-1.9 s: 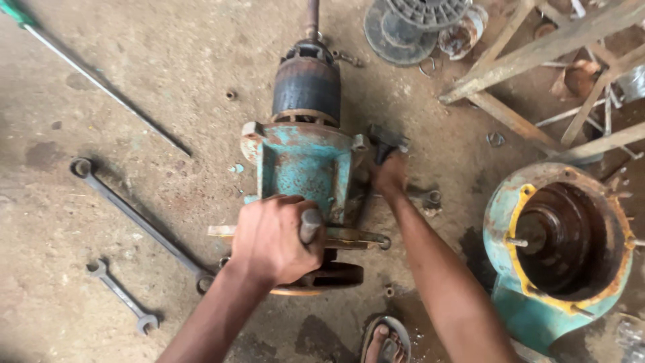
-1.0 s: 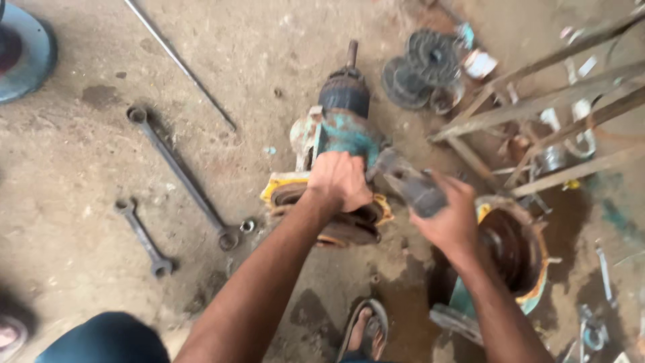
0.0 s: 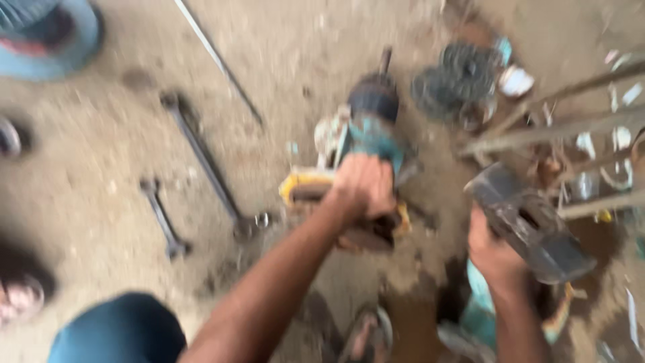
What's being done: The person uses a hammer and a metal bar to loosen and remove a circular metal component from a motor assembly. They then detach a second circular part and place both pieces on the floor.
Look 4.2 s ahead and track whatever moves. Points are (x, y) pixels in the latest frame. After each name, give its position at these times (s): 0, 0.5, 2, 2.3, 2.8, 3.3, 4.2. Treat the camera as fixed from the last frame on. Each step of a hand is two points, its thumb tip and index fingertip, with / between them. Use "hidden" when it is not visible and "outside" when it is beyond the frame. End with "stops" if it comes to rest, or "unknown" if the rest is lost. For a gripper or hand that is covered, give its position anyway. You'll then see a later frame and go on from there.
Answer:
steel hammer: (526, 226) (497, 228) (427, 181) (459, 206) (425, 177) (437, 162) (440, 184)
left hand: (388, 189)/(376, 177) (383, 188)/(368, 181) (374, 182)/(358, 178) (372, 180)/(358, 173) (369, 176)/(353, 171) (366, 176)/(351, 163) (368, 179)/(351, 171)
right hand: (464, 193)/(473, 182) (460, 198)/(468, 194) (426, 191)/(444, 174) (438, 183)/(448, 175) (421, 190)/(429, 170) (424, 178)/(429, 166) (419, 172)/(429, 157)

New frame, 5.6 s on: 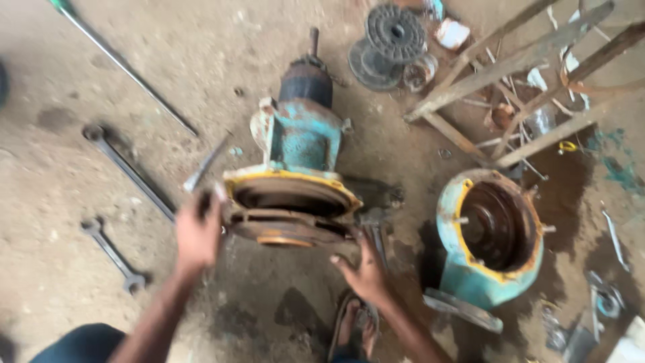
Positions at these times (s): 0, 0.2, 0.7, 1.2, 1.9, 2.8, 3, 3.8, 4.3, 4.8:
round rusty impeller: (290, 230) (288, 230) (279, 291) (276, 301) (250, 303) (212, 308) (202, 308) (182, 288) (176, 288) (185, 276)
teal motor assembly with yellow flange: (300, 143) (300, 143) (300, 143) (300, 143) (300, 143) (300, 143) (300, 143) (300, 143) (300, 143) (290, 130)
left hand: (221, 194)/(216, 191) (253, 231)/(234, 208) (246, 280)/(228, 266) (250, 277)/(235, 272) (168, 274)/(196, 274) (181, 275)/(177, 244) (176, 273)/(171, 242) (178, 253)/(171, 237) (199, 265)/(170, 234) (274, 130)/(260, 119)
right hand: (336, 253)/(351, 227) (324, 241)/(334, 221) (317, 296)/(330, 274) (316, 302)/(324, 292) (286, 322)/(297, 303) (290, 248)/(304, 206) (285, 245)/(297, 200) (316, 259)/(315, 250) (293, 219)/(270, 229) (266, 220)/(261, 231)

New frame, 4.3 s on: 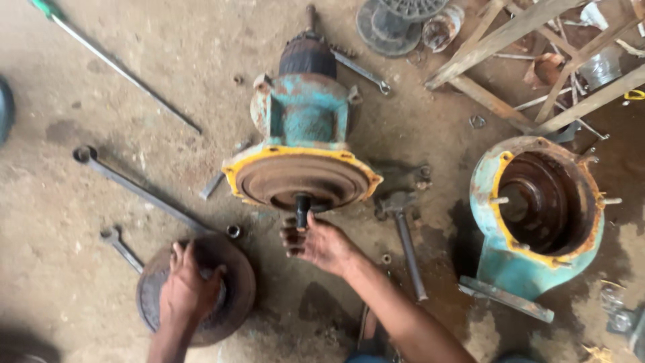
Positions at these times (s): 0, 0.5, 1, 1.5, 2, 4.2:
teal motor assembly with yellow flange: (305, 123) (295, 118) (254, 119) (238, 121) (248, 118) hidden
left hand: (222, 263)/(190, 235) (276, 121)/(261, 110) (155, 122)/(154, 109) (135, 129)/(129, 110) (142, 133)/(136, 136) unknown
right hand: (310, 212)/(287, 223) (283, 214)/(279, 225) (287, 259)/(278, 264) (336, 269)/(336, 280) (358, 234)/(353, 239) outside

